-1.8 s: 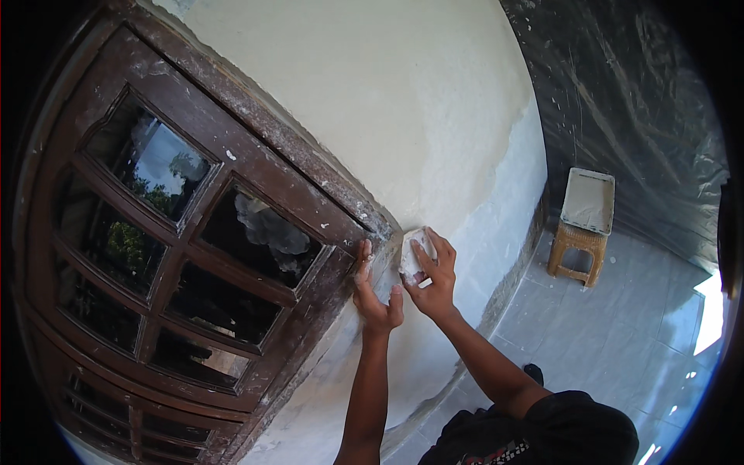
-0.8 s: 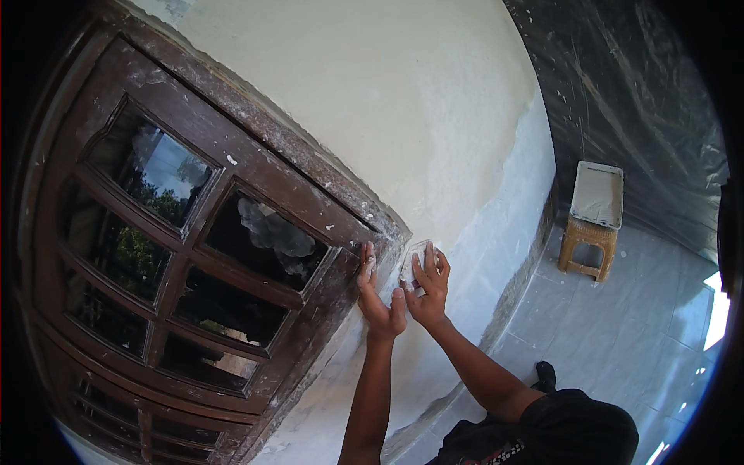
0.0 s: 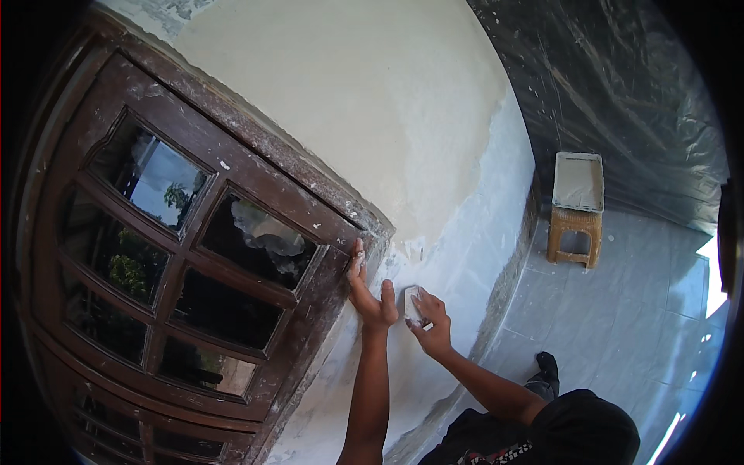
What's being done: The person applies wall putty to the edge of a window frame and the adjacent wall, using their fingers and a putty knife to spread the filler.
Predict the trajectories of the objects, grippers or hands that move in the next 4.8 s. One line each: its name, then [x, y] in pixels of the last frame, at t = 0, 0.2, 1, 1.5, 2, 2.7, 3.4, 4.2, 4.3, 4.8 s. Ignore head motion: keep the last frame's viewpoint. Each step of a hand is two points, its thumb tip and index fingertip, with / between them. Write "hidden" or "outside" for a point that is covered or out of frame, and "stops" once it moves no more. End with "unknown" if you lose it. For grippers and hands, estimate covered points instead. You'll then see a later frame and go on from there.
small putty-covered scraper: [414, 306] [449, 279] [560, 221] [592, 200] [604, 202] [584, 201] [577, 213] [586, 216] [590, 210] [590, 183]
left hand: [386, 279]/[358, 253] [388, 277]/[361, 251] [530, 230]/[511, 213] [555, 197]/[544, 188] [573, 223]/[566, 218] [566, 222]/[572, 236] [564, 215]/[572, 233] [563, 216]/[570, 232] [563, 215]/[567, 231] [559, 203]/[563, 213]
right hand: [407, 323]/[413, 297] [457, 280]/[447, 270] [564, 230]/[557, 219] [595, 208]/[592, 197] [610, 204]/[608, 197] [588, 197]/[583, 193] [580, 209]/[573, 206] [589, 212]/[584, 210] [592, 207]/[588, 206] [598, 179]/[588, 179]

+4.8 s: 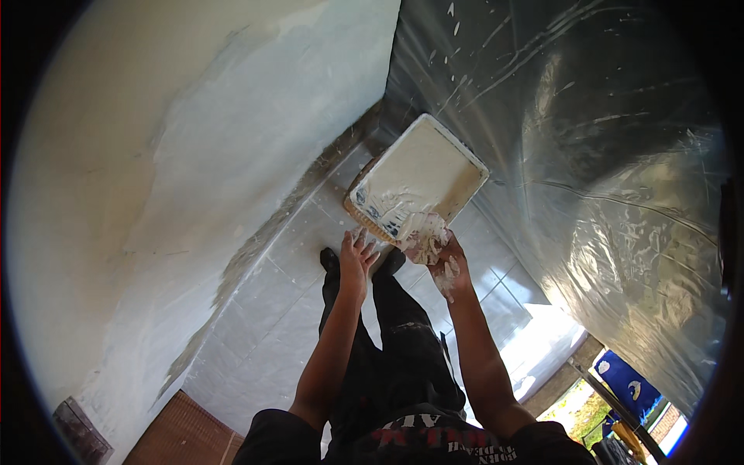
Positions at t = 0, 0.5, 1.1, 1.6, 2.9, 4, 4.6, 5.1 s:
small putty-covered scraper: [423, 237] [339, 283] [197, 364] [105, 357] [69, 354] [88, 350] [87, 345] [73, 346]
left hand: [345, 231]/[357, 227] [262, 298]/[288, 274] [175, 406]/[171, 381] [110, 416]/[93, 410] [97, 400]/[77, 395] [88, 389]/[69, 392] [85, 385]/[69, 385] [86, 383]/[70, 386]
right hand: [437, 252]/[430, 221] [359, 301]/[340, 254] [211, 381]/[190, 341] [123, 381]/[97, 336] [91, 361]/[70, 364] [103, 354]/[82, 357] [104, 350]/[82, 353] [91, 351]/[70, 356]

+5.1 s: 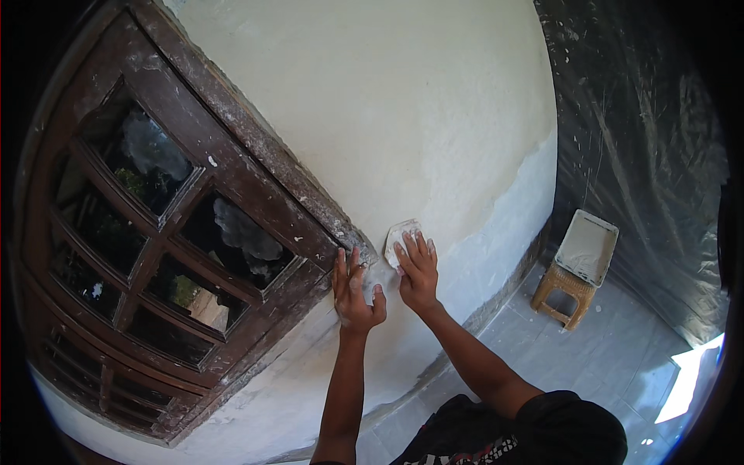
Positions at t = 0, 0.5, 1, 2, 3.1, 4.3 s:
small putty-covered scraper: [402, 243] [421, 220] [439, 215] [408, 280] [416, 283] [414, 243]
right hand: [405, 266]/[395, 245] [420, 243]/[415, 219] [433, 243]/[431, 217] [413, 298]/[405, 279] [420, 300]/[417, 279] [409, 263]/[408, 242]

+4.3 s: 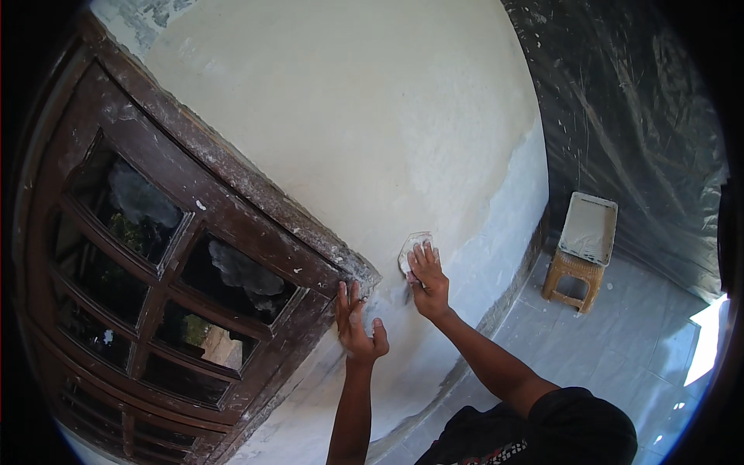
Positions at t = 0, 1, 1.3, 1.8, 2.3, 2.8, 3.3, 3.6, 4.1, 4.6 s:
small putty-covered scraper: [415, 255] [419, 300] [429, 251] [422, 259] [434, 283] [427, 328] [496, 298] [571, 277] [631, 231] [645, 193]
left hand: [374, 316]/[362, 297] [372, 315]/[358, 297] [375, 313]/[362, 295] [379, 315]/[366, 295] [377, 313]/[363, 290] [379, 310]/[365, 285] [400, 337]/[388, 315] [500, 317]/[490, 298] [582, 255]/[576, 239] [581, 182]/[575, 174]
right hand: [413, 275]/[408, 255] [426, 318]/[416, 303] [427, 273]/[424, 252] [421, 278]/[421, 257] [430, 302]/[431, 282] [428, 338]/[427, 322] [498, 308]/[498, 289] [577, 286]/[574, 269] [636, 241]/[633, 228] [651, 199]/[647, 192]

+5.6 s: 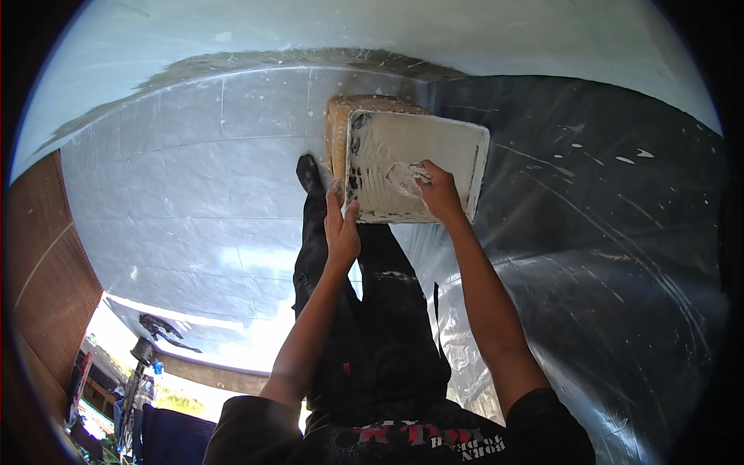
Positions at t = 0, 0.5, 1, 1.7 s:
small putty-covered scraper: [406, 179] [370, 148] [368, 192] [371, 211]
left hand: [350, 201]/[339, 180] [360, 188]/[344, 167] [350, 184]/[343, 168] unknown
right hand: [415, 178]/[414, 165] [386, 148]/[373, 132] [383, 192]/[367, 182] [384, 210]/[369, 200]

